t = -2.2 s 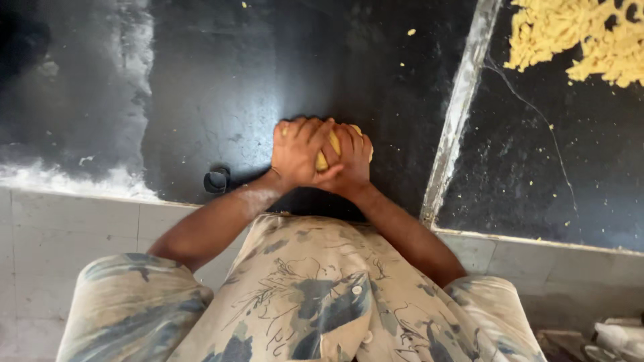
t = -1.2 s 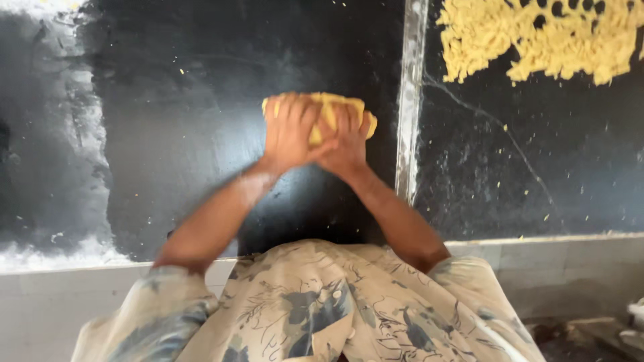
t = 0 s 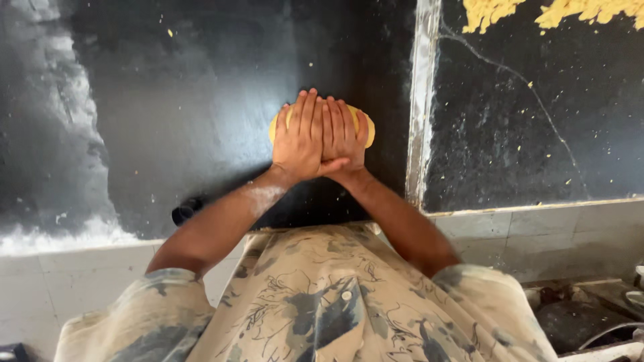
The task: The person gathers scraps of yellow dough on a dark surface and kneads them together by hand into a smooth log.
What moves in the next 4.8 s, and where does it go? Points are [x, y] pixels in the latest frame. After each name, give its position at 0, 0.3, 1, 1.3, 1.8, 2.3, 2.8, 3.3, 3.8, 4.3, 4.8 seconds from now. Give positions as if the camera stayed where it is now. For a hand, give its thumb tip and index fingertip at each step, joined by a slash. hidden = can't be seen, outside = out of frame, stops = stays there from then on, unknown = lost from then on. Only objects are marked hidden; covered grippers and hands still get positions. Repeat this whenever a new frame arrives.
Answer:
yellow dough log: [322, 127] [332, 68] [327, 103] [328, 126] [327, 92] [335, 102] [335, 118] [325, 66] [325, 74] [320, 116] [332, 158]
left hand: [347, 159]/[320, 101] [360, 60]/[325, 46] [282, 82]/[281, 75] [344, 144]/[325, 102] [355, 99]/[327, 71] [359, 116]/[332, 89] [356, 133]/[329, 90] [352, 73]/[323, 30] [349, 93]/[319, 46] [328, 87]/[308, 57] [327, 182]/[316, 141]
right hand: [314, 129]/[325, 102] [318, 78]/[332, 48] [397, 84]/[383, 69] [333, 142]/[348, 106] [323, 99]/[333, 70] [325, 115]/[336, 89] [325, 125]/[336, 87] [318, 73]/[329, 28] [317, 99]/[326, 43] [332, 108]/[344, 82] [324, 183]/[332, 151]

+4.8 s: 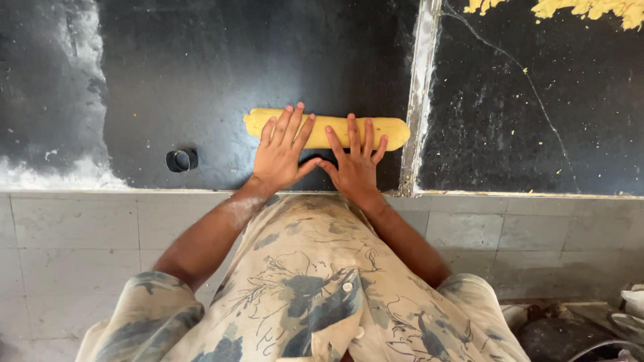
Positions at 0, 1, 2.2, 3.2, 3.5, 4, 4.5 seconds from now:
yellow dough log: [327, 131] [327, 120] [338, 95] [322, 107] [327, 82] [331, 108] [338, 82]
left hand: [321, 155]/[312, 112] [276, 105]/[269, 77] [329, 91]/[311, 67] [335, 132]/[321, 85] [337, 82]/[319, 64] [335, 161]/[321, 117] [349, 87]/[325, 69]
right hand: [318, 156]/[327, 124] [378, 131]/[384, 110] [345, 121]/[371, 84] [314, 123]/[333, 83] [316, 99]/[332, 63] [322, 156]/[337, 113] [320, 93]/[332, 67]

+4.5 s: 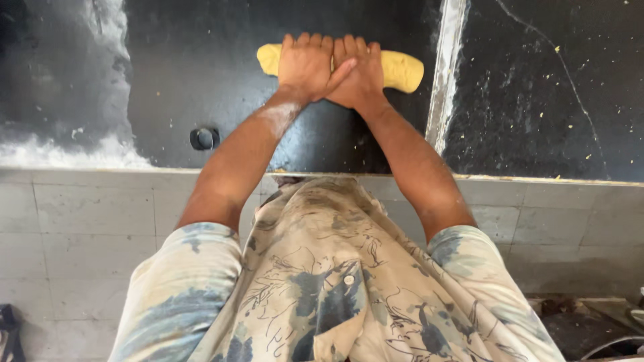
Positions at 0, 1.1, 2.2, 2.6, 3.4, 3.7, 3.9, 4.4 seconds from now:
yellow dough log: [339, 66] [336, 138] [258, 75] [219, 47] [219, 47] hidden hidden hidden
left hand: [352, 71]/[327, 53] [268, 118]/[279, 102] [259, 122]/[219, 69] [268, 129]/[263, 114] [360, 182]/[366, 166] [343, 140]/[346, 126] [333, 115]/[334, 104] [404, 96]/[404, 86]
right hand: [321, 79]/[334, 51] [402, 128]/[399, 110] [288, 108]/[297, 42] [335, 134]/[344, 124] [392, 181]/[397, 176] [386, 169]/[392, 161] [383, 156]/[390, 145] [475, 140]/[486, 133]

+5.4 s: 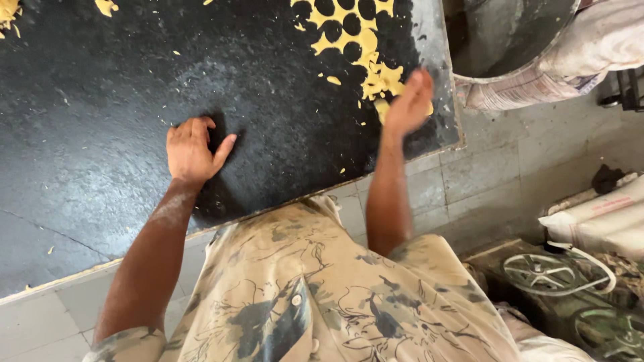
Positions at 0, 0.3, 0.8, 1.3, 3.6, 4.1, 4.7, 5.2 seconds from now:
pile of yellow dough scraps: [370, 62] [341, 42] [324, 30] [307, 29] outside outside outside outside
left hand: [233, 135]/[211, 126] [232, 131]/[213, 122] [234, 131]/[216, 121] [243, 133]/[224, 122] [212, 39]/[187, 32] [189, 35]/[171, 36] [58, 199]/[70, 198] [4, 169]/[11, 166]
right hand: [419, 75]/[422, 68] [396, 59]/[396, 49] [398, 34]/[398, 16] outside outside outside outside outside

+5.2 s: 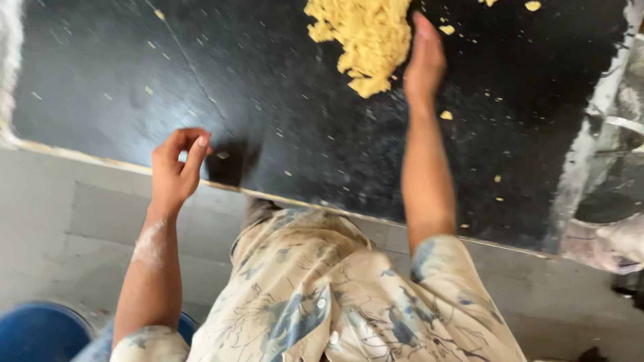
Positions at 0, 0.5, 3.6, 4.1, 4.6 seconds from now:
pile of yellow dough scraps: [364, 38] [402, 76] hidden [351, 35] [373, 53]
left hand: [204, 140]/[205, 138] [227, 133]/[225, 130] [318, 108]/[306, 101] outside [289, 29]/[283, 8]
right hand: [426, 37]/[425, 21] [440, 68]/[446, 61] unknown

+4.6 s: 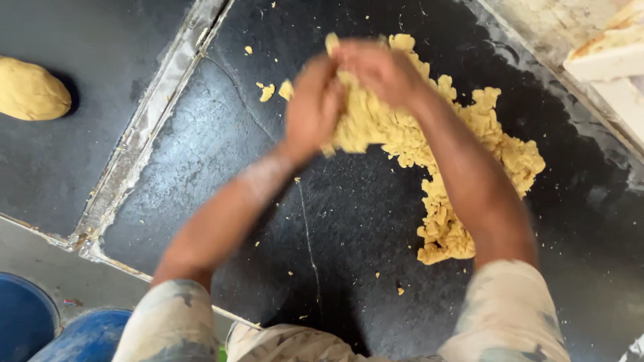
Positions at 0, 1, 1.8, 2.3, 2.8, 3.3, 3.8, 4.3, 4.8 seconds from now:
pile of yellow dough scraps: [418, 131] [412, 138] [379, 116] [372, 118] [344, 161] [333, 190] [341, 186] [336, 209] [317, 245]
left hand: [336, 87]/[333, 62] [354, 1]/outside [319, 102]/[327, 72] [354, 125]/[361, 92] [342, 177]/[350, 155] [344, 241]/[338, 189] [352, 202]/[340, 164] [311, 169]/[317, 169] [328, 274]/[325, 225]
right hand: [351, 70]/[341, 59] [534, 140]/[530, 127] [446, 143]/[451, 130] [371, 133]/[399, 120] [330, 185]/[364, 158] [314, 216]/[340, 196] [331, 211]/[353, 178] [402, 199]/[396, 187] [305, 247]/[328, 231]

